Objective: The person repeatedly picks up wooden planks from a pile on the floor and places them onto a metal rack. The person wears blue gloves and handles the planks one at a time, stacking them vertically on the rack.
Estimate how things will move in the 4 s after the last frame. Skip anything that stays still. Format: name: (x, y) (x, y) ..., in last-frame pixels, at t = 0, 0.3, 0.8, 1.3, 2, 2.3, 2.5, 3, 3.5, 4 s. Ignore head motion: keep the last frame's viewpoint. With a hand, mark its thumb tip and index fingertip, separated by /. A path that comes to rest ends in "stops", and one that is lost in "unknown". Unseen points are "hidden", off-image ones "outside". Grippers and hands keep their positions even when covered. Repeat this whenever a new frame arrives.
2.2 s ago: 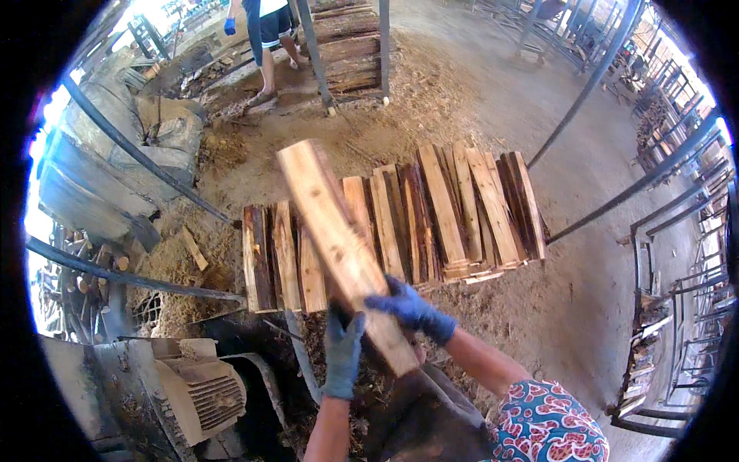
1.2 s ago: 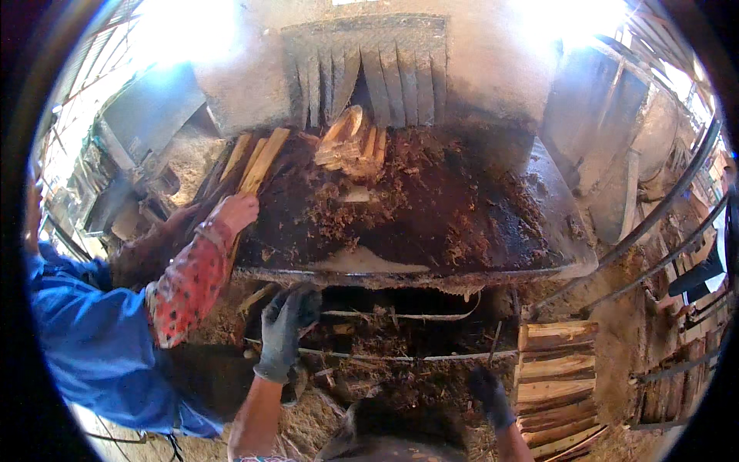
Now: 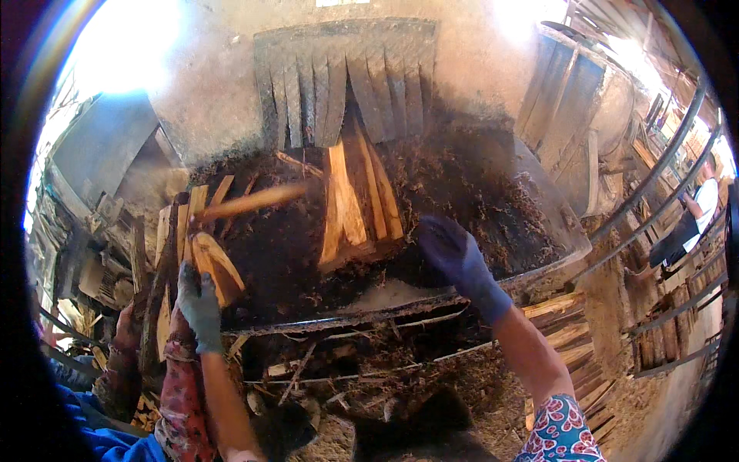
bundle of bark-edged planks: (358, 202) (361, 202) (416, 246) (498, 333) (615, 435) outside outside hidden hidden hidden
curved bark-backed slab: hidden hidden hidden hidden (632, 415) (628, 435) (614, 418) (544, 407) (233, 310) (233, 310)
left hand: (212, 275)/(195, 261) (337, 238)/(315, 220) (415, 310)/(402, 278) (440, 356)/(443, 353) (588, 422)/(581, 405) (595, 429)/(589, 421) (576, 409)/(571, 406) (472, 390)/(459, 376) (323, 187)/(282, 162) (304, 250)/(298, 229)
right hand: (426, 247)/(425, 224) (394, 237)/(394, 230) (460, 295)/(443, 286) (488, 415)/(470, 401) (588, 444)/(584, 438) outside outside (500, 441)/(497, 430) (452, 424)/(446, 406) (464, 429)/(459, 416)

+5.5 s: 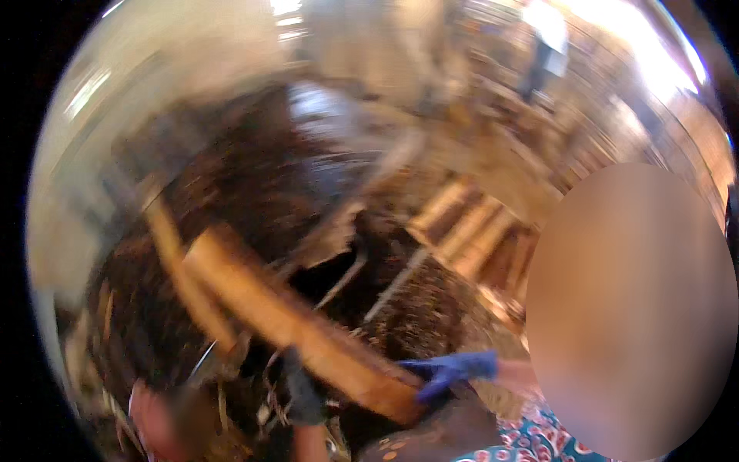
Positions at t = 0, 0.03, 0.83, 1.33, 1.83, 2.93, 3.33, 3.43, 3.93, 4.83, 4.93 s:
bundle of wide planks: (306, 329) (311, 327) (601, 314) (588, 321) stops
bundle of bark-edged planks: hidden hidden hidden hidden (164, 226) (164, 226) (171, 246) (168, 237) (240, 256) (550, 277) (576, 288)
curved knotty slab: hidden hidden hidden hidden hidden hidden hidden hidden hidden (524, 236) (555, 255)
left hand: (293, 349)/(310, 333) (299, 348)/(314, 333) (561, 313)/(559, 304) (513, 313)/(508, 311) (283, 308)/(258, 292) (173, 391)/(159, 382) (186, 319)/(168, 305) (203, 302)/(183, 289) (257, 331)/(261, 313) (533, 288)/(522, 278) (559, 285)/(552, 278)
right hand: (419, 393)/(399, 361) (414, 395)/(394, 360) (610, 329)/(611, 325) (547, 348)/(544, 339) (448, 325)/(434, 316) (246, 245)/(235, 243) (185, 265)/(186, 268) (193, 266)/(192, 267) (336, 293)/(329, 302) (550, 284)/(534, 279) (576, 295)/(565, 291)

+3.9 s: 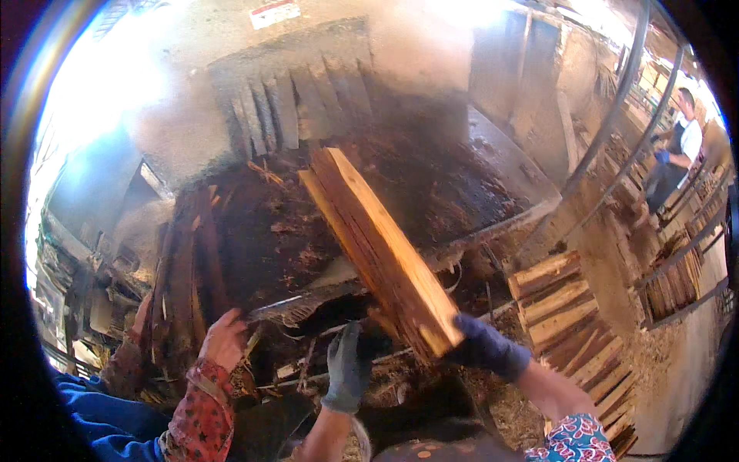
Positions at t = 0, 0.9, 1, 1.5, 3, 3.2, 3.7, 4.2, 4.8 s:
bundle of bark-edged planks: (381, 248) (611, 376) (625, 394) (623, 443) stops
curved knotty slab: hidden (610, 330) (625, 357) (560, 349) (201, 238) (201, 238) hidden hidden hidden
bundle of reddish bark-covered planks: hidden hidden hidden hidden (330, 169) (327, 171) (362, 198) (463, 274) (539, 306)
left hand: (367, 325)/(374, 309) (597, 379)/(592, 367) (617, 386)/(614, 378) (574, 356)/(566, 344) (321, 168)/(299, 158) (327, 178)/(303, 169) (399, 245)/(351, 230) (439, 332)/(438, 321) (551, 349)/(542, 335)
right hand: (456, 320)/(438, 325) (609, 382)/(599, 373) (623, 401)/(615, 394) (587, 423)/(589, 416) (422, 219)/(412, 211) (355, 192)/(349, 174) (427, 247)/(416, 226) (526, 358)/(516, 333) (585, 324)/(571, 296)

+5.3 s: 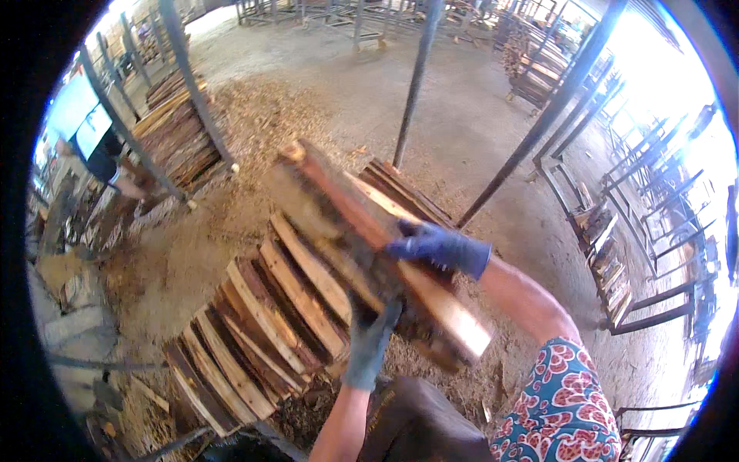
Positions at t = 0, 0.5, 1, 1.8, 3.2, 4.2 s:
bundle of reddish bark-covered planks: (375, 254) (410, 208) stops
left hand: (391, 311)/(366, 288) (325, 407)/(321, 398) unknown
right hand: (391, 254)/(384, 224) (389, 363)/(382, 354) (295, 461)/(288, 459) outside unknown

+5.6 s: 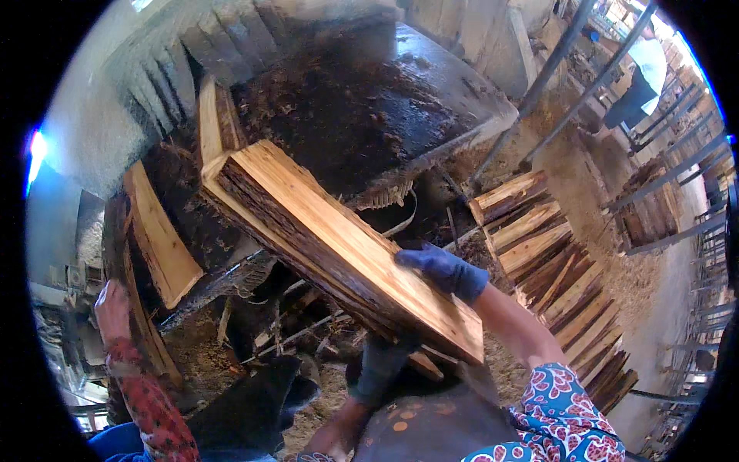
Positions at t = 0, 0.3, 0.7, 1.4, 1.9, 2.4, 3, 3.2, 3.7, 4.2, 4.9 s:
bundle of wide rough planks: (346, 248) (510, 267) (607, 314) (596, 343) hidden hidden (594, 355) stops
curved tapered slab: hidden (422, 254) (546, 297) (496, 219) (153, 253) (146, 262) hidden hidden hidden hidden hidden
bundle of long bark-edged planks: (217, 121) (217, 121) (217, 121) (217, 121) (217, 121) (279, 227) (427, 263) (504, 276) (610, 337) (603, 320) (603, 320)
curved pale slab: hidden hidden hidden hidden hidden hidden hidden hidden (574, 295) (401, 266) (136, 250)
left hand: (415, 333)/(398, 310) (503, 368)/(488, 346) (553, 373)/(555, 354) (512, 283)/(508, 276) (213, 290)/(166, 278) (274, 275)/(255, 261) (417, 288)/(410, 280) (507, 294)/(489, 278) (577, 295)/(570, 284) (414, 245)/(403, 236) (204, 185)/(179, 172)
right hand: (393, 257)/(387, 255) (518, 296)/(495, 280) (585, 338)/(577, 324) (576, 353)/(574, 355) (487, 304)/(478, 302) (336, 273)/(322, 270) (449, 260)/(426, 253) (529, 286)/(508, 268) (599, 336)/(596, 341) (473, 336)/(474, 327) (374, 266)/(366, 252)

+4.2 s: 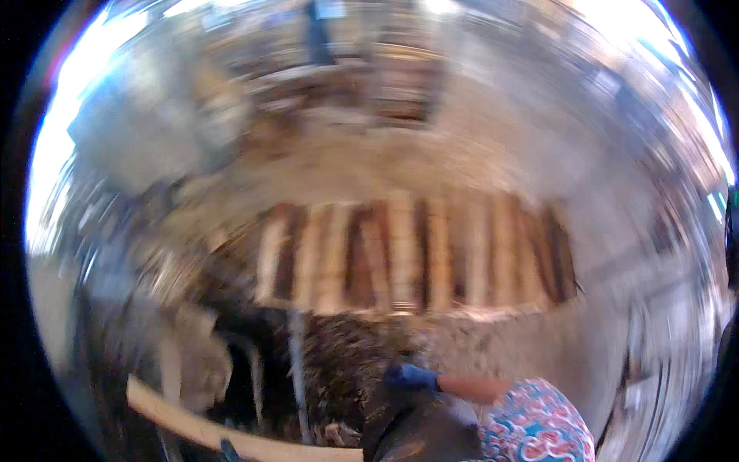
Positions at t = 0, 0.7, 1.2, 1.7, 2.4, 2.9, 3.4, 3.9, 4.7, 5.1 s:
bundle of narrow planks: hidden (145, 454) (157, 452) (217, 457) (448, 266) hidden hidden hidden hidden (397, 275)
reddish bark slab: hidden (136, 452) outside outside outside outside outside outside outside hidden
thin curved slab: hidden hidden hidden hidden (296, 333) (189, 461) hidden hidden hidden hidden
bundle of pale planks: hidden hidden hidden (126, 457) (126, 457) (126, 457) (126, 457) (126, 457) (168, 458) (226, 417)
left hand: (223, 424)/(222, 414) outside unknown
right hand: (388, 386)/(385, 377) (227, 451)/(223, 439) outside outside (444, 297)/(443, 291) (426, 346)/(428, 350) (308, 398)/(306, 394) (226, 456)/(231, 454) outside (248, 434)/(242, 422)

